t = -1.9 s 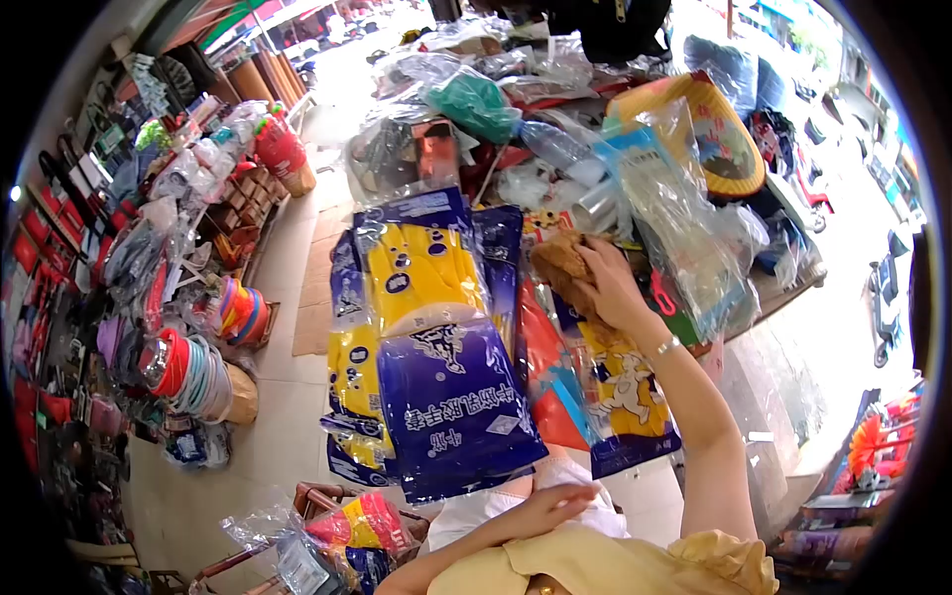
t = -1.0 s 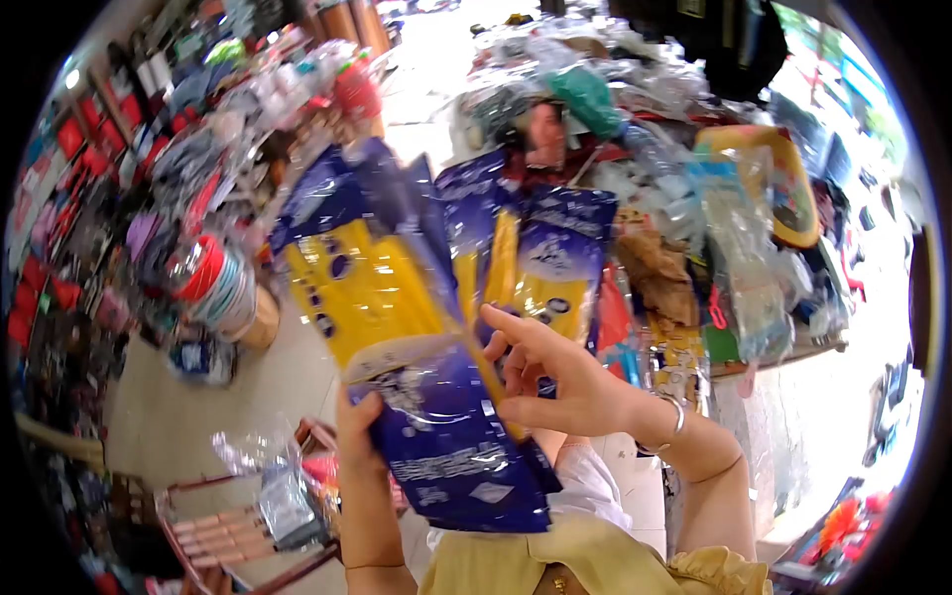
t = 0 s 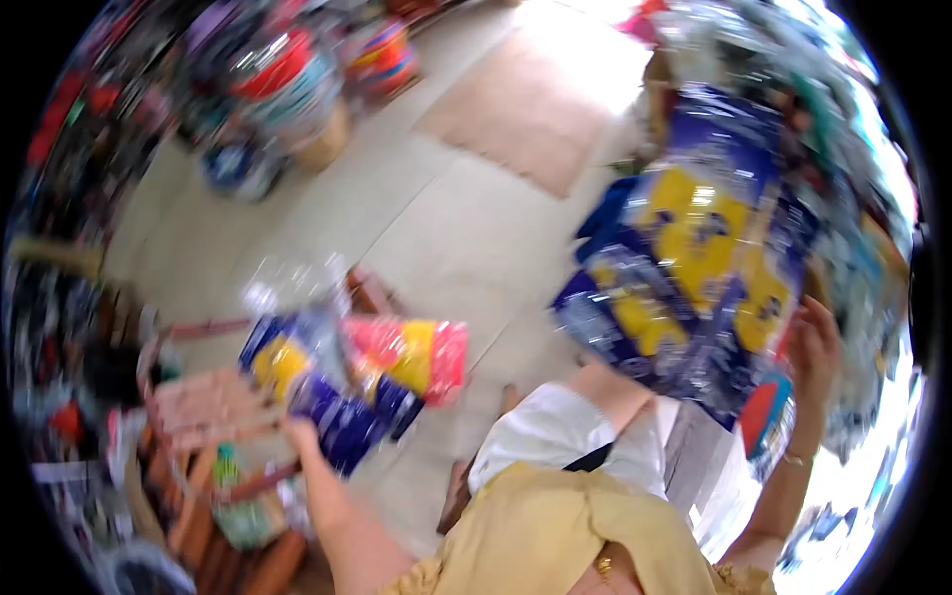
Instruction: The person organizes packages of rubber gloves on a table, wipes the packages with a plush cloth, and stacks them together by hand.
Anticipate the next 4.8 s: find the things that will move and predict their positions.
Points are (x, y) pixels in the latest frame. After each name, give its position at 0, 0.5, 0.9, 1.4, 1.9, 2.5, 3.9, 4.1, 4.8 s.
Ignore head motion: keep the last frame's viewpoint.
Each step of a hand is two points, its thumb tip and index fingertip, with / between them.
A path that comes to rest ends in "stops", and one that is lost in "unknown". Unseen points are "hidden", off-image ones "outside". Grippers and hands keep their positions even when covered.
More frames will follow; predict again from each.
bundle of blue and yellow rubber glove packages: (312, 390) (326, 389) (348, 406) stops
banded bundle of blue and yellow rubber glove packages: (681, 245) (681, 245) (681, 245) (681, 245) (676, 226) (685, 235) (748, 282) (742, 268) (723, 255)
stack of blue and yellow rubber glove packages: (765, 305) (765, 305) (765, 305) (765, 305) (762, 299) (801, 303) (801, 338) (798, 336) (796, 326)
brown plush cloth: (815, 310) (815, 310) (794, 299) (779, 300) (779, 315) (779, 315) (779, 315) (779, 315) (784, 299)
left hand: (293, 416)/(283, 412) (293, 352)/(276, 340) (702, 470)/(705, 457) (710, 440)/(706, 399) (609, 231)/(607, 214) (635, 255)/(628, 217) (723, 302)/(717, 260) (706, 286)/(706, 244) (673, 268)/(678, 235)
right hand: (807, 329)/(805, 301) (818, 372)/(833, 351) (802, 358)/(826, 338) (820, 361)/(847, 343) (801, 298)/(779, 289) (831, 307)/(827, 291) (818, 335)/(816, 314) (818, 335)/(815, 316) (833, 332)/(848, 319)

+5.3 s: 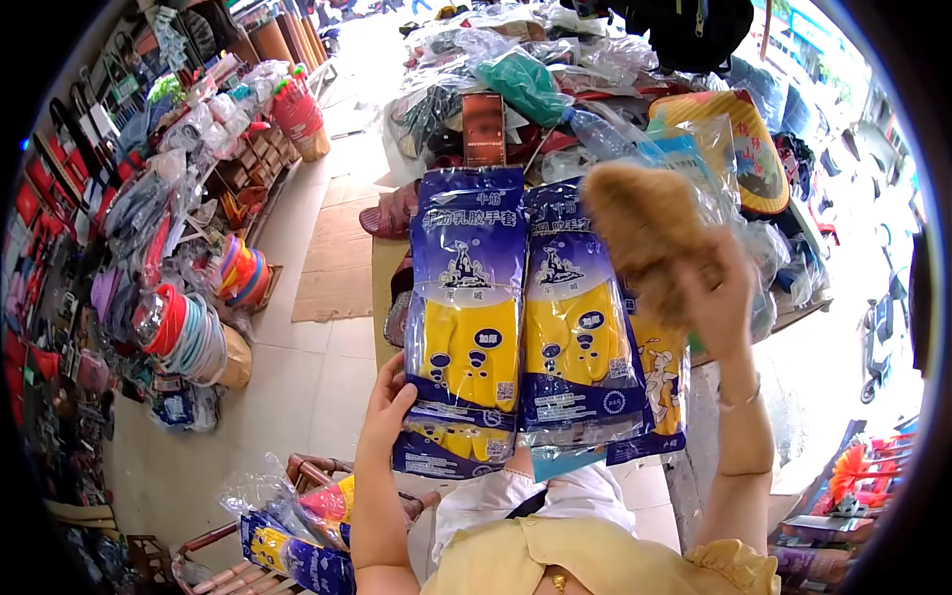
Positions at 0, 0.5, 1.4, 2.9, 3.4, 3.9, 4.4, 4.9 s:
banded bundle of blue and yellow rubber glove packages: (464, 320) (462, 316) (464, 323) (464, 317) (463, 318) (463, 323) (462, 340) (464, 342)
brown plush cloth: (647, 238) (442, 328) (647, 282) stops
left hand: (415, 386)/(403, 352) (433, 412)/(404, 360) (445, 434)/(451, 428) (452, 440)/(453, 437) (451, 441)/(453, 440) (450, 443)/(449, 444) (453, 489)/(455, 486) (453, 491)/(459, 487)
right hand: (676, 260)/(684, 243) (450, 351)/(432, 343) (496, 416)/(494, 403) (494, 427)/(491, 414) (486, 430)/(488, 418) (469, 410)/(464, 414) (477, 366)/(480, 362) (458, 343)/(465, 325)

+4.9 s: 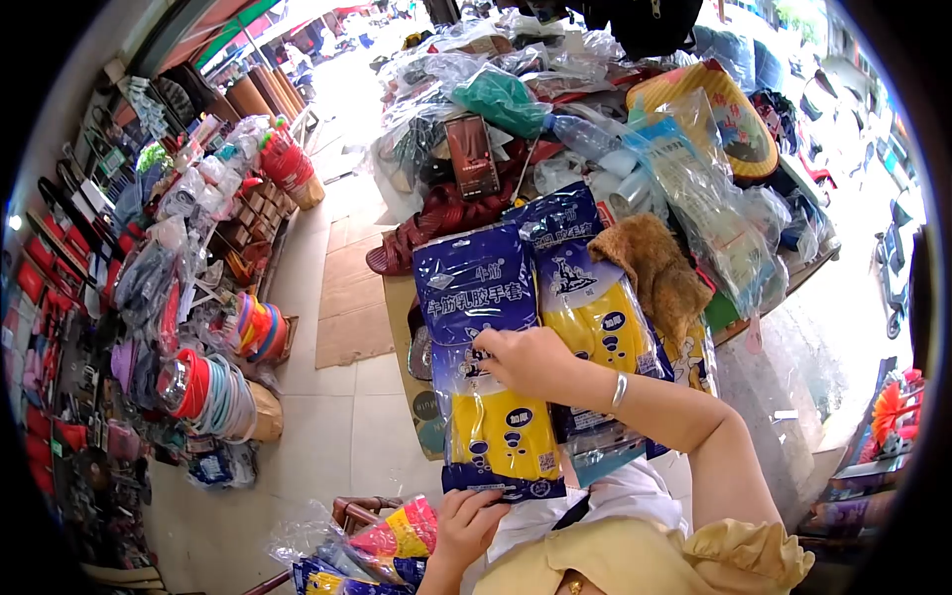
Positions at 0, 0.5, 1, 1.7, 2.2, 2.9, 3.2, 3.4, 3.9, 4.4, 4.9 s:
banded bundle of blue and yellow rubber glove packages: (488, 364) (490, 368) (490, 368) (484, 395) (480, 417) (474, 420) (471, 424) (478, 419) (470, 424) stops
left hand: (500, 510)/(505, 505) (461, 390)/(449, 367) (423, 373)/(422, 370) unknown
right hand: (482, 366)/(486, 348) (488, 355)/(495, 330) (486, 364)/(506, 354) (471, 379)/(491, 369) (465, 429)/(485, 412) (463, 471)/(484, 455) (499, 426)/(520, 412) (528, 394)/(554, 382) (526, 388)/(539, 394) (510, 413)/(550, 417) (506, 432)/(542, 423)

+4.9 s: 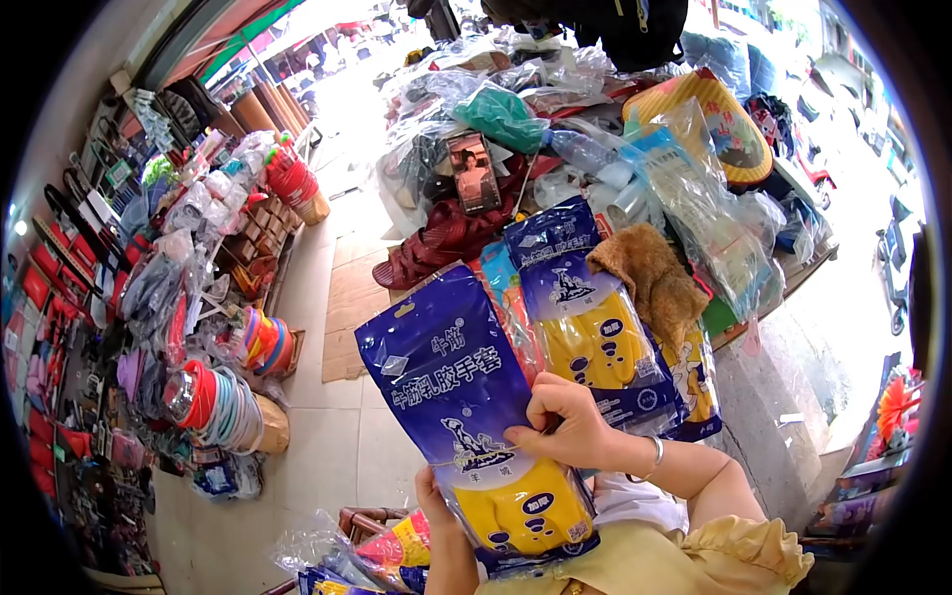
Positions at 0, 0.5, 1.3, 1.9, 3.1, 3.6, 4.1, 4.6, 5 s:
banded bundle of blue and yellow rubber glove packages: (473, 431) (476, 429) (498, 378) (508, 368) (482, 348) (475, 364) (470, 354) (467, 352) (464, 367)
brown plush cloth: (652, 280) (652, 280) (652, 280) (652, 280) (652, 280) (645, 268) (463, 414) (467, 400) (484, 294)
left hand: (414, 461)/(453, 437) (450, 460)/(464, 429) (440, 379)/(478, 362) (472, 355)/(460, 332) (436, 427)/(436, 387) (435, 438)/(414, 393) (485, 458)/(464, 424) (485, 462)/(471, 429) (483, 463)/(470, 431)
right hand: (508, 434)/(542, 425) (550, 436)/(556, 421) (543, 425)/(548, 326) (532, 457)/(539, 396) (520, 474)/(528, 416) (651, 274)/(648, 248) (477, 414)/(447, 406) (481, 420)/(460, 421) (475, 298)/(464, 301)

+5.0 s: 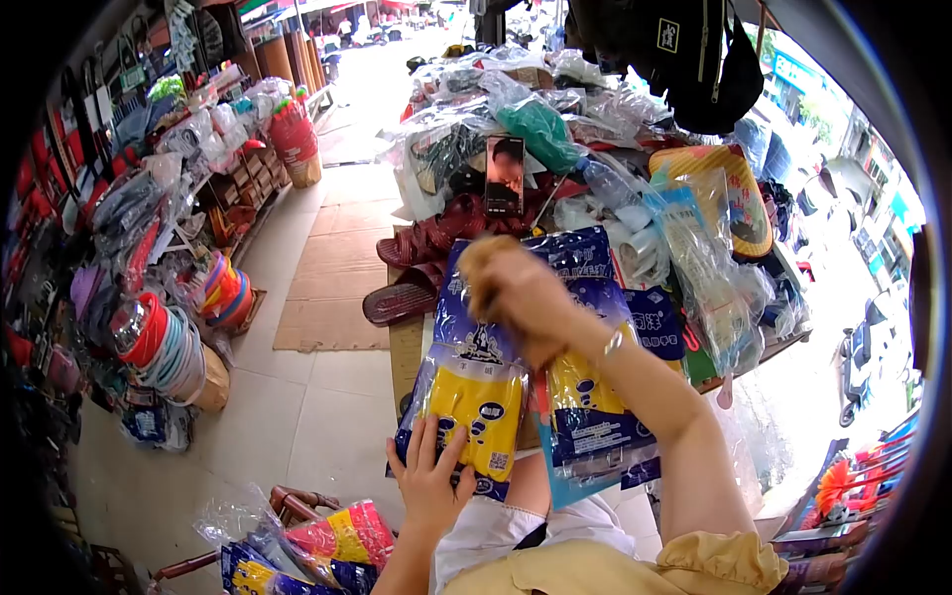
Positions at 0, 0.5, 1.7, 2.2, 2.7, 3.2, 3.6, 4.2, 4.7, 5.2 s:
banded bundle of blue and yellow rubber glove packages: (473, 364) (477, 368) (484, 366) (483, 367) (481, 369) (492, 369) (488, 359) (480, 356) (488, 362) (470, 381)
brown plush cloth: (506, 295) (509, 288) (437, 486) (406, 471) (447, 499) (495, 511) (482, 396) (478, 391) (571, 295) (508, 277)
left hand: (468, 467)/(460, 432) (471, 466)/(461, 430) (393, 469)/(393, 445) (396, 465)/(396, 441) (384, 468)/(423, 457) (395, 466)/(380, 452) (502, 485)/(469, 434) (462, 485)/(465, 448) (440, 480)/(424, 459) (408, 495)/(389, 487)
right hand: (496, 297)/(485, 297) (506, 275)/(489, 272) (431, 509)/(427, 502) (418, 492)/(414, 483) (461, 531)/(456, 526) (522, 497)/(504, 489) (492, 429)/(470, 415) (501, 382)/(482, 376) (589, 318)/(591, 284) (528, 266)/(514, 246)

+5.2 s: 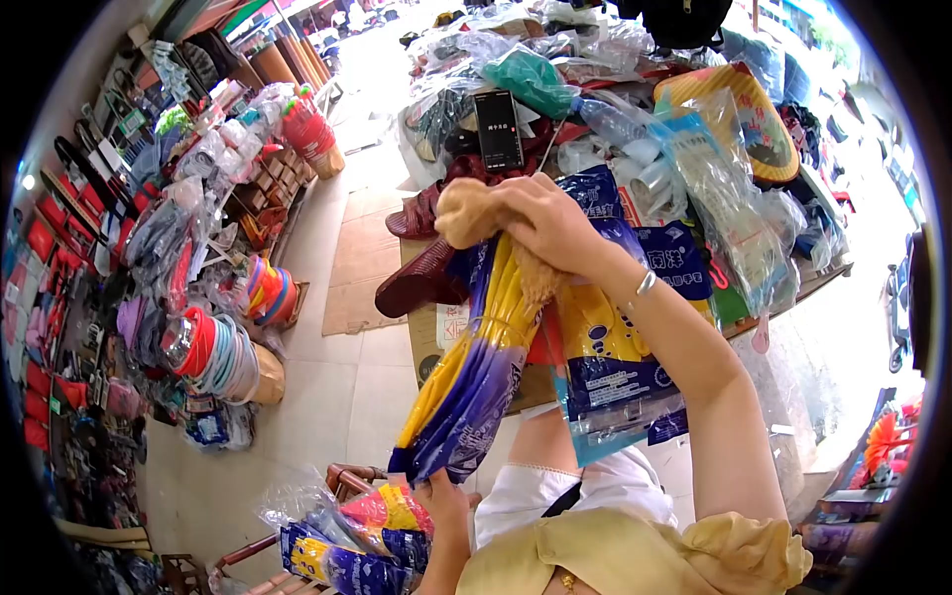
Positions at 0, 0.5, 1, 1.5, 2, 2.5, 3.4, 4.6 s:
banded bundle of blue and yellow rubber glove packages: (479, 339) (481, 340) (483, 340) (504, 344) (514, 343) (512, 341) (480, 351) (477, 412)
brown plush cloth: (491, 231) (510, 234) (521, 244) (492, 365) (505, 370) (505, 371) (500, 236) (453, 355)
dark red slipper: (421, 280) (421, 280) (421, 280) (421, 280) (429, 249) (460, 224) (430, 251) (430, 251)
left hand: (428, 457)/(416, 451) (426, 457)/(416, 450) (424, 463)/(419, 450) (384, 414)/(360, 374) (374, 264)/(387, 275) (408, 245)/(396, 242) (433, 470)/(437, 417) (422, 457)/(429, 432)
right hand: (514, 216)/(492, 198) (533, 225)/(517, 202) (543, 252)/(528, 224) (537, 384)/(491, 356) (545, 369)/(508, 354) (545, 369)/(509, 357) (519, 254)/(501, 234) (478, 378)/(464, 370)

